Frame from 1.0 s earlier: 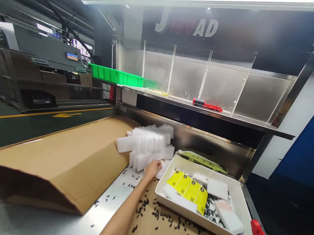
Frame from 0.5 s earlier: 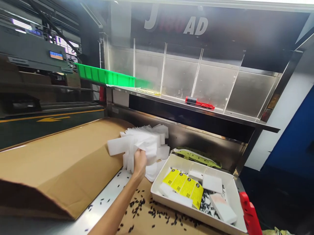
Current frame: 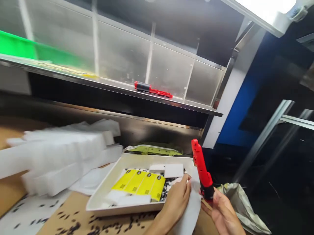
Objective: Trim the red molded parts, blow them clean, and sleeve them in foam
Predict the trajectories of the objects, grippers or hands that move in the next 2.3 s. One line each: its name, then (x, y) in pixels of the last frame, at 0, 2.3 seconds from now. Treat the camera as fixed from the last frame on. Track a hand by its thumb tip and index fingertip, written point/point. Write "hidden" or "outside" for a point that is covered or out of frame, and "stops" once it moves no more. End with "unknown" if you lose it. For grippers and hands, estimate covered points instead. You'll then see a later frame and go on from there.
white foam sleeve: (191, 202) (194, 173)
red molded part with black grip: (203, 171) (205, 193)
left hand: (191, 180)/(194, 184) (207, 196)/(207, 187)
right hand: (214, 196)/(204, 188) (221, 223)/(224, 208)

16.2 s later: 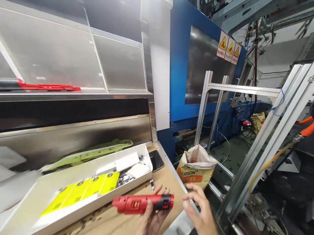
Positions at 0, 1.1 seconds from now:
red molded part with black grip: (144, 204) (129, 208)
left hand: (149, 200)/(158, 186) (142, 204)/(138, 192)
right hand: (185, 198)/(182, 200) (147, 195)/(144, 194)

